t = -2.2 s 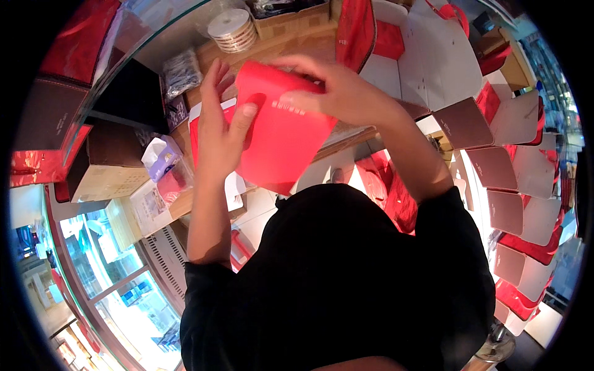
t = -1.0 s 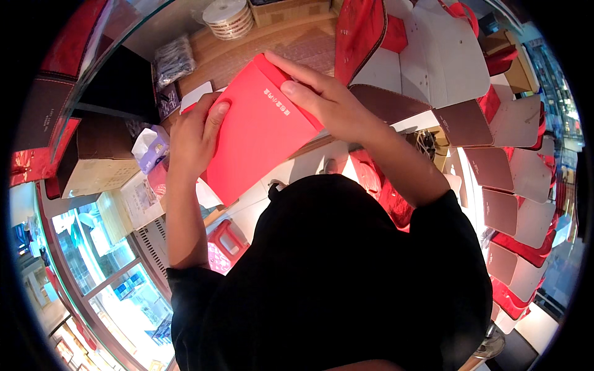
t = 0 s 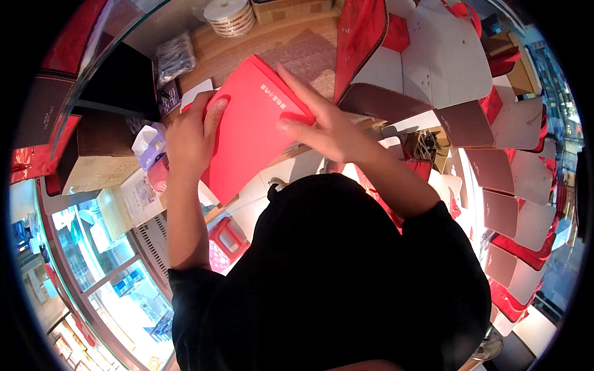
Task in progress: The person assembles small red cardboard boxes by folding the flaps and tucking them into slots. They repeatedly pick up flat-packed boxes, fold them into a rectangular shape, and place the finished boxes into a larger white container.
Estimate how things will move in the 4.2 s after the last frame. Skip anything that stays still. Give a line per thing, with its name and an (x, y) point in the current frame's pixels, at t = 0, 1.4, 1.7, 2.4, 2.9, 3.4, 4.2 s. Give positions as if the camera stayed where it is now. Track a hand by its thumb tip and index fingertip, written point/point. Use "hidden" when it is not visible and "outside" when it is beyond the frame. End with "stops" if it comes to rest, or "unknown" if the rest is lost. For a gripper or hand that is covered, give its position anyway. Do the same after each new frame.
small red cardboard box: (254, 125) (275, 124) (279, 144) (243, 117) (262, 140) (272, 149) (267, 134)
left hand: (224, 99)/(217, 95) (247, 109)/(236, 92) (269, 124)/(251, 107) (214, 128)/(185, 102) (236, 127)/(202, 85) (236, 127)/(227, 103) (229, 114)/(216, 95)
right hand: (283, 116)/(284, 68) (302, 102)/(303, 59) (305, 112)/(312, 51) (281, 140)/(289, 69) (288, 123)/(272, 62) (297, 114)/(286, 83) (295, 102)/(289, 76)

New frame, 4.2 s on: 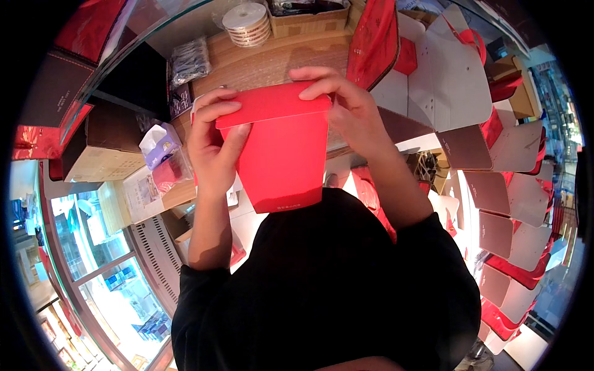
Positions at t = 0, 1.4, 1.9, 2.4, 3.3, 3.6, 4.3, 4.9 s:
small red cardboard box: (280, 147) (277, 156) (275, 147) (275, 145) (279, 153) (278, 145) (303, 168) (304, 171)
left hand: (246, 124)/(235, 104) (252, 127)/(252, 105) (244, 117)/(244, 97) (255, 118)/(249, 94) (271, 122)/(260, 98) (246, 107)/(239, 84) (255, 122)/(263, 112) (271, 129)/(268, 116)
right hand: (310, 119)/(306, 94) (297, 127)/(277, 88) (281, 109)/(271, 60) (288, 112)/(270, 72) (293, 117)/(274, 84) (310, 129)/(300, 81) (323, 137)/(312, 99) (326, 132)/(311, 108)

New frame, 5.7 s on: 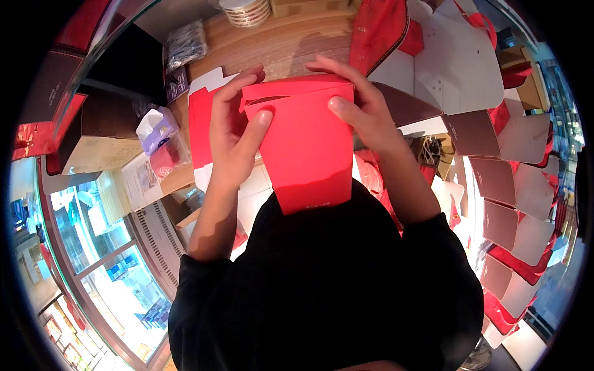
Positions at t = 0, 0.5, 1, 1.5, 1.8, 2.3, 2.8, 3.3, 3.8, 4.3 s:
small red cardboard box: (306, 144) (302, 145) (307, 149) (307, 150) (308, 150) (309, 148) (309, 151) (309, 155) (307, 154) (305, 124)
left hand: (266, 109)/(253, 78) (249, 101)/(260, 84) (262, 96)/(270, 84) (261, 113)/(268, 88) (262, 122)/(264, 90) (264, 119)/(261, 96) (269, 124)/(259, 103) (269, 129)/(260, 101) (265, 127)/(261, 106) (281, 111)/(252, 51)
right hand: (329, 102)/(318, 65) (326, 99)/(312, 78) (303, 91)/(292, 81) (305, 94)/(290, 83) (309, 96)/(292, 84) (307, 92)/(293, 81) (309, 96)/(295, 88) (313, 106)/(296, 94) (317, 112)/(297, 96) (334, 118)/(308, 91)

